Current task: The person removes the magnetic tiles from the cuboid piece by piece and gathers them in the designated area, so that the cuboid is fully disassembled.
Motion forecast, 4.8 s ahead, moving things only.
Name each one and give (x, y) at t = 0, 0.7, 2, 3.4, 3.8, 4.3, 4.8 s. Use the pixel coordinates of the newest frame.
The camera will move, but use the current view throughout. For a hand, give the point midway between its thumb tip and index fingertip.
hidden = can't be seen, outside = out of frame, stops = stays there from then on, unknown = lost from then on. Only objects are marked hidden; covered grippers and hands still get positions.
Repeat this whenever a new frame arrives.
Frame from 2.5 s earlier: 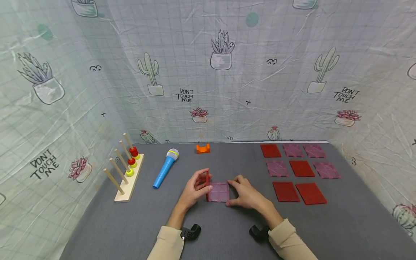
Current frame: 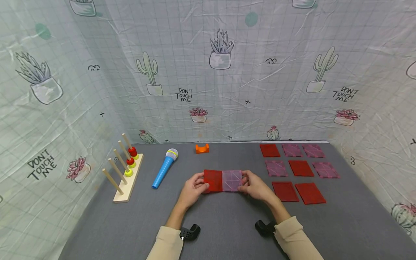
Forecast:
translucent pink square magnetic tile: (232, 181) (232, 180) (238, 175) (248, 168) (248, 169) stops
right hand: (239, 182) (238, 180) (245, 177) (255, 170) stops

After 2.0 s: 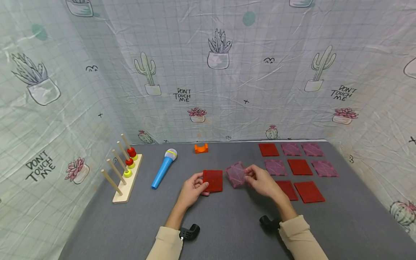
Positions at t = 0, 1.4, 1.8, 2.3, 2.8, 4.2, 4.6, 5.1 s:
translucent pink square magnetic tile: (237, 175) (247, 167) (247, 168) (248, 169) (250, 169) (319, 173) (328, 179) (338, 187)
right hand: (244, 177) (254, 170) (254, 170) (255, 171) (257, 171) (328, 176) (341, 183) (351, 190)

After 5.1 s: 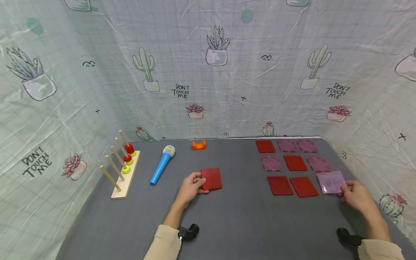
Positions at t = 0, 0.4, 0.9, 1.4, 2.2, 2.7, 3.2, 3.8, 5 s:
red square magnetic tile: (211, 179) (224, 186) (247, 197) (270, 210) (287, 214) stops
left hand: (205, 179) (216, 186) (238, 196) (262, 209) (278, 213) (278, 211) (278, 211) (277, 209) (227, 164)

